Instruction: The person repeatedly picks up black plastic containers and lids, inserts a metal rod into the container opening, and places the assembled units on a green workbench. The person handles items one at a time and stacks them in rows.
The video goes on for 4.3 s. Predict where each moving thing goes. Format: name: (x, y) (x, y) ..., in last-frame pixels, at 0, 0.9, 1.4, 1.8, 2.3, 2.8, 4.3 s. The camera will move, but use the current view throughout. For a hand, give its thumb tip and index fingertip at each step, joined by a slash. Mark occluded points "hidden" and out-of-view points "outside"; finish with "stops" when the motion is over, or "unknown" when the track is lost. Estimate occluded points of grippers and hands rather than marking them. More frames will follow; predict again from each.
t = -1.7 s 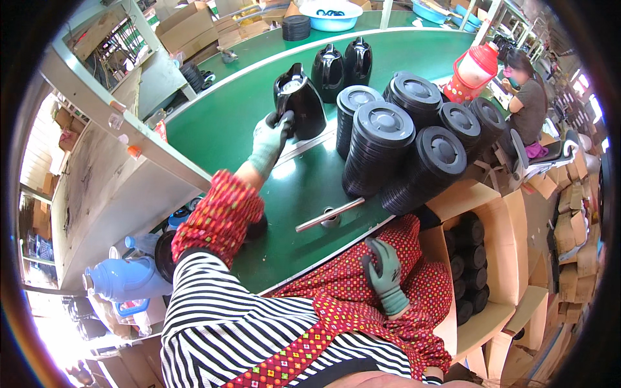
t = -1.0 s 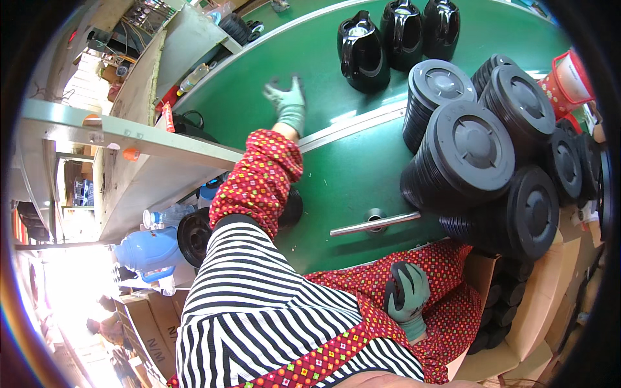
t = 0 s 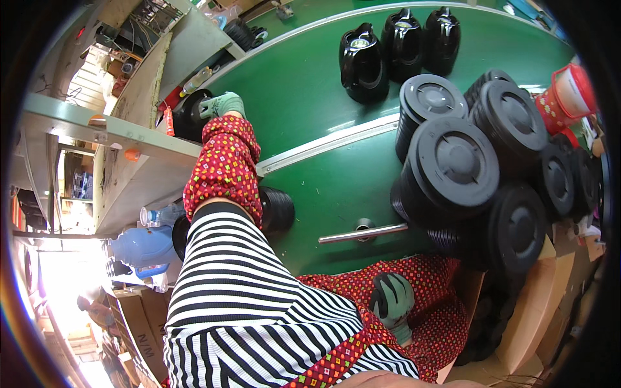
glossy black jug: (192, 114) (351, 293) (413, 329) (362, 287) (360, 256) (387, 285) (391, 329)
round black plastic lid: (518, 229) (518, 229) (518, 229) (518, 229) (514, 192) (420, 357) outside
left hand: (226, 95)/(199, 107) (308, 293)/(330, 299) (364, 317)/(399, 268) (366, 313)/(398, 269) (366, 302)/(395, 259) (385, 319)/(421, 285) (382, 324)/(416, 303)
right hand: (376, 294)/(378, 278) (353, 330)/(364, 316) outside (365, 360)/(400, 351) (488, 190)/(532, 163) (400, 371)/(462, 330) outside

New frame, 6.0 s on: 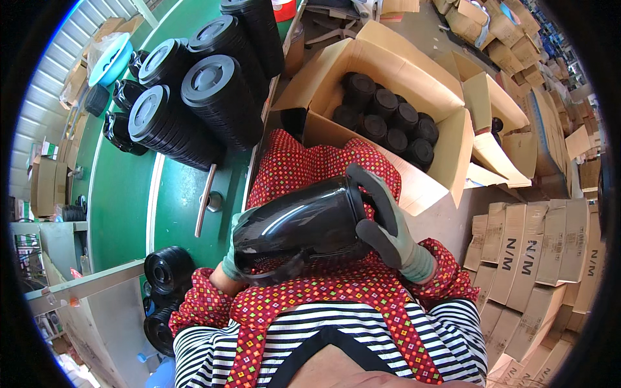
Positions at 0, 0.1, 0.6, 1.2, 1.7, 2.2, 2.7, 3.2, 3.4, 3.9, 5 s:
glossy black jug: (299, 225) (296, 235) (293, 240) (286, 225) (248, 211) (239, 207) (222, 214) (213, 176) (222, 181) (226, 183) (238, 186)
round black plastic lid: (361, 210) (355, 220) (355, 233) (378, 193) (330, 225) stops
round black plastic lid: (160, 271) (160, 271) (160, 271) (160, 271) (160, 271) (160, 271) (160, 271) (160, 271) (160, 271) (176, 261) (289, 330)
left hand: (269, 228)/(284, 214) (264, 235)/(281, 221) (255, 237)/(274, 222) (246, 222)/(270, 203) (222, 208)/(247, 183) (220, 206)/(247, 181) (207, 218)/(232, 190) (215, 214)/(233, 182) (221, 213)/(237, 184) (224, 223)/(237, 197) (223, 194)/(250, 171)
right hand: (355, 236)/(354, 175) (349, 258)/(349, 182) (356, 264)/(357, 182) (394, 191)/(379, 149) (305, 232)/(286, 186) (260, 224)/(226, 148) (209, 159)/(190, 121) (158, 312)/(125, 292) (182, 307)/(146, 285) (175, 258)/(166, 232) (321, 357)/(253, 310)

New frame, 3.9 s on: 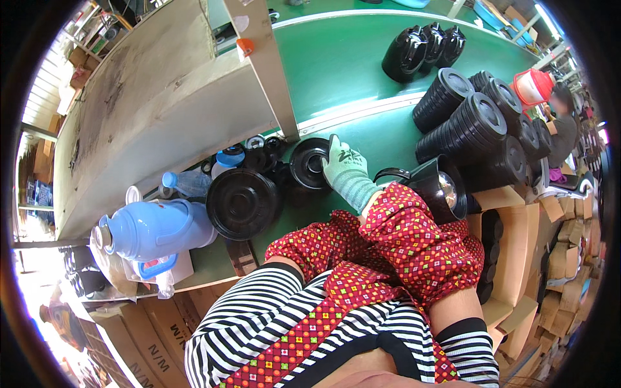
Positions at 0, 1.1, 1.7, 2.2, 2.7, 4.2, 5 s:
glossy black jug: (433, 190) (454, 212) (433, 233) (433, 239) (471, 259) (473, 249) (475, 249)
round black plastic lid: (313, 163) (449, 333) (504, 276) (504, 278) (489, 278) stops
left hand: (401, 205)/(418, 202) (446, 205)/(464, 214) (431, 211)/(443, 227) (427, 213)/(440, 228) (457, 230)/(466, 211) (463, 225)/(471, 203) (467, 228)/(480, 200)
right hand: (319, 161)/(335, 138) (421, 363)/(432, 302) (497, 290)/(517, 257) (491, 293)/(516, 259) (504, 267)/(498, 247) (508, 272)/(501, 243) (504, 270)/(505, 248)

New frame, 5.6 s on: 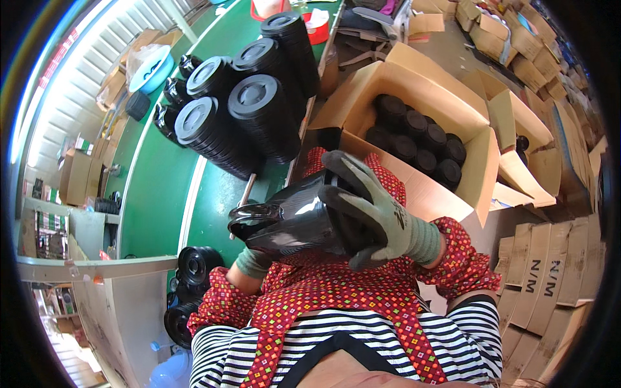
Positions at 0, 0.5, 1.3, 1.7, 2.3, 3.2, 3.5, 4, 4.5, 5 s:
glossy black jug: (296, 219) (296, 210) (366, 185) (356, 187) (262, 216) (354, 194) (359, 204) (350, 226) (351, 208) (351, 208)
round black plastic lid: (359, 234) (359, 234) (359, 234) (359, 234) (357, 230) (237, 94) stops
round black plastic lid: (351, 215) (359, 202) hidden hidden hidden hidden (368, 167) (352, 196) (350, 190) (350, 190)
metal T-handle wrench: (248, 189) (248, 189) (248, 189) (248, 189) (248, 189) (248, 189) (248, 189) (239, 204) (285, 180) (338, 128)
left hand: (283, 206)/(307, 192) (288, 204)/(296, 196) (339, 225)/(321, 166) (300, 198)/(304, 163) (230, 240)/(230, 205) (353, 245)/(372, 229) (351, 254)/(374, 243) (263, 227)/(242, 194) (260, 222)/(264, 185) (313, 170)/(331, 147)
right hand: (349, 260)/(329, 181) (350, 240)/(342, 178) (395, 180)/(383, 158) (404, 181)/(384, 168) (361, 229)/(358, 203) (289, 63)/(305, 52) (350, 150)/(352, 155) (345, 191)/(344, 187) (378, 164)/(357, 165) (342, 153)/(345, 157)

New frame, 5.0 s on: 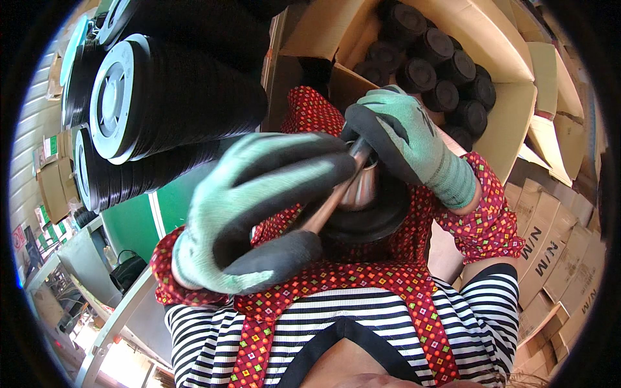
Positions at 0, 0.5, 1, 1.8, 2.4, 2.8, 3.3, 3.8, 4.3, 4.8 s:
glossy black jug: (359, 228) (359, 228) (359, 228) (359, 228) (359, 228) (359, 228) (375, 180) (224, 214) (116, 136) (116, 114)
round black plastic lid: (361, 206) (382, 209) (403, 212) (398, 222) (358, 215) (358, 184) (398, 130) hidden hidden hidden
metal T-handle wrench: (347, 182) (380, 176) (402, 172) (385, 173) (364, 178) (347, 129) (238, 160) (235, 164) (232, 169) (232, 169)
left hand: (297, 244)/(330, 166) (405, 241)/(426, 179) (361, 301)/(395, 265) (367, 281)/(389, 240) (309, 182)/(334, 132) (310, 143)/(309, 119) (240, 171)/(225, 158) (227, 255)/(214, 238) (121, 134)/(126, 136) (108, 179)/(103, 213)
right hand: (348, 131)/(352, 124) (360, 142)/(349, 111) (358, 152)/(343, 128) (355, 159)/(342, 128) (377, 183)/(365, 142) (374, 203)/(374, 131) (424, 135)/(421, 122) (296, 161)/(274, 159) (290, 188)/(274, 177) (291, 190)/(279, 179)

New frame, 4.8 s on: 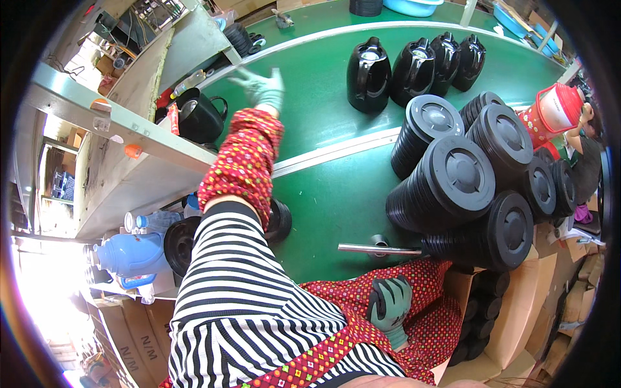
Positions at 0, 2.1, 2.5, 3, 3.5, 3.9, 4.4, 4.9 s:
glossy black jug: (199, 116) (383, 354) (371, 266) (380, 280) (388, 324) (420, 384) outside outside
round black plastic lid: (512, 230) (512, 230) (509, 210) (514, 249) (423, 381) (441, 379) outside outside
left hand: (277, 68)/(233, 70) (373, 290)/(396, 277) (363, 250)/(384, 238) (362, 250)/(382, 245) (383, 286)/(399, 288) (390, 311)/(406, 288) (391, 301)/(407, 285) (400, 329)/(425, 306)
right hand: (372, 296)/(375, 283) (404, 351)/(400, 306) (488, 208)/(527, 180) (483, 262)/(535, 226) outside/(450, 357) (439, 380)/(457, 348) outside/(467, 359) outside/(459, 357)

